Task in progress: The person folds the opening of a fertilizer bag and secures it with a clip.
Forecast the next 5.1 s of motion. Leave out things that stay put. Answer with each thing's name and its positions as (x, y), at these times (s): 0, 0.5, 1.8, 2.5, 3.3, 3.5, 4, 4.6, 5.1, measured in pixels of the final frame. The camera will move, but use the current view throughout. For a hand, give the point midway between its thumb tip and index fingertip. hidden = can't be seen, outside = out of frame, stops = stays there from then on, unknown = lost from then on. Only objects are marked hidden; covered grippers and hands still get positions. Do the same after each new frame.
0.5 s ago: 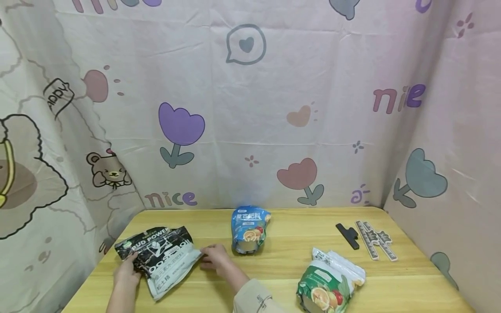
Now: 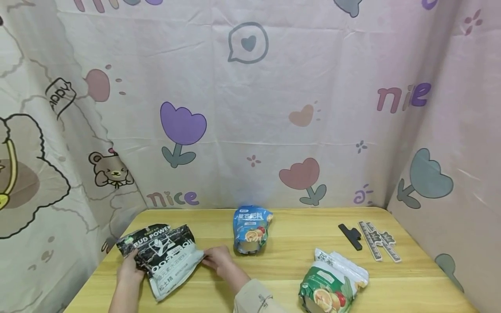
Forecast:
black and white fertilizer bag: (162, 258) (166, 255) (179, 247) (184, 237) (186, 242) stops
right hand: (198, 254) (199, 259) (204, 230) (209, 231) (206, 225) (203, 224) (199, 226) (197, 229) (195, 234)

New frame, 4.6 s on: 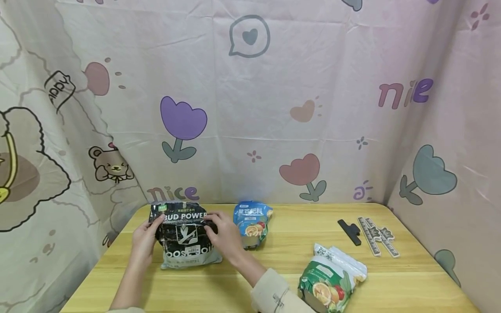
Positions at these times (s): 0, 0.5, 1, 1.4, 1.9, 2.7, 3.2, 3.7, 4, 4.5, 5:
black and white fertilizer bag: (186, 237) (187, 239) (187, 246) (187, 247) (187, 249) stops
left hand: (155, 219) (152, 212) (178, 237) (178, 242) stops
right hand: (197, 224) (196, 229) (191, 236) (191, 239) stops

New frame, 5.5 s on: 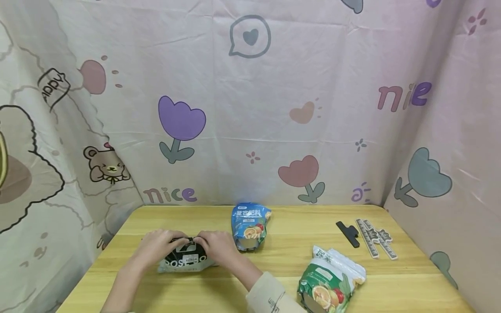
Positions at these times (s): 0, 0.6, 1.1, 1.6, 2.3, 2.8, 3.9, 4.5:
left hand: (181, 243) (174, 242) (166, 240) (154, 238) (153, 235) stops
right hand: (188, 243) (192, 241) (196, 240) (199, 239) (200, 240) (202, 240) (296, 210) (365, 222)

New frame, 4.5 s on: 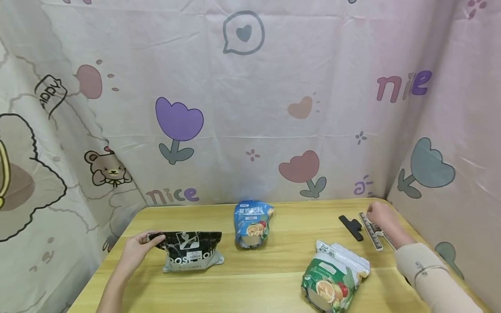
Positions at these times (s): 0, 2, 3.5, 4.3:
white piano-key clip with crown: (372, 231) (366, 218) (266, 200) (212, 216)
right hand: (368, 216) (368, 217) (268, 195) (210, 212)

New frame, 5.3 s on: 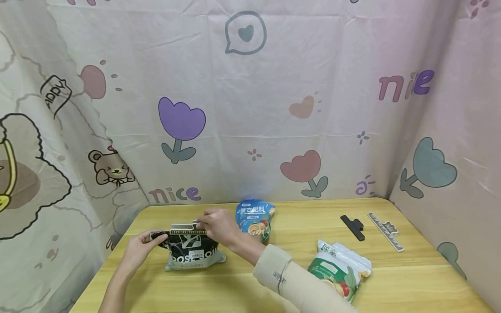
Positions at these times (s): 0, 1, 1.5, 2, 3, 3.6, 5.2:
white piano-key clip with crown: (190, 230) (188, 233) (192, 231) (195, 230) (195, 226) (198, 218) (197, 224)
left hand: (158, 234) (157, 236) (157, 236) (157, 236) (168, 254) (170, 251) unknown
right hand: (189, 225) (182, 231) (189, 227) (215, 236) (210, 234) (209, 235) (200, 260)

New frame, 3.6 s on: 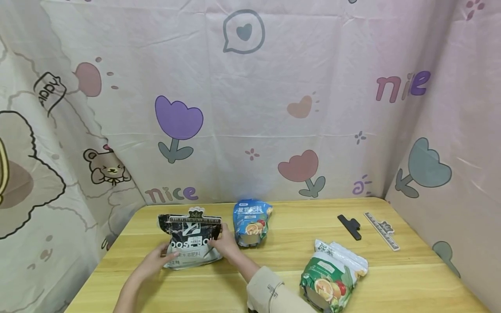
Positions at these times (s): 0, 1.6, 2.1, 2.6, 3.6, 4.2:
right hand: (206, 235) (197, 260) (195, 259) (202, 256) (266, 202) (261, 212)

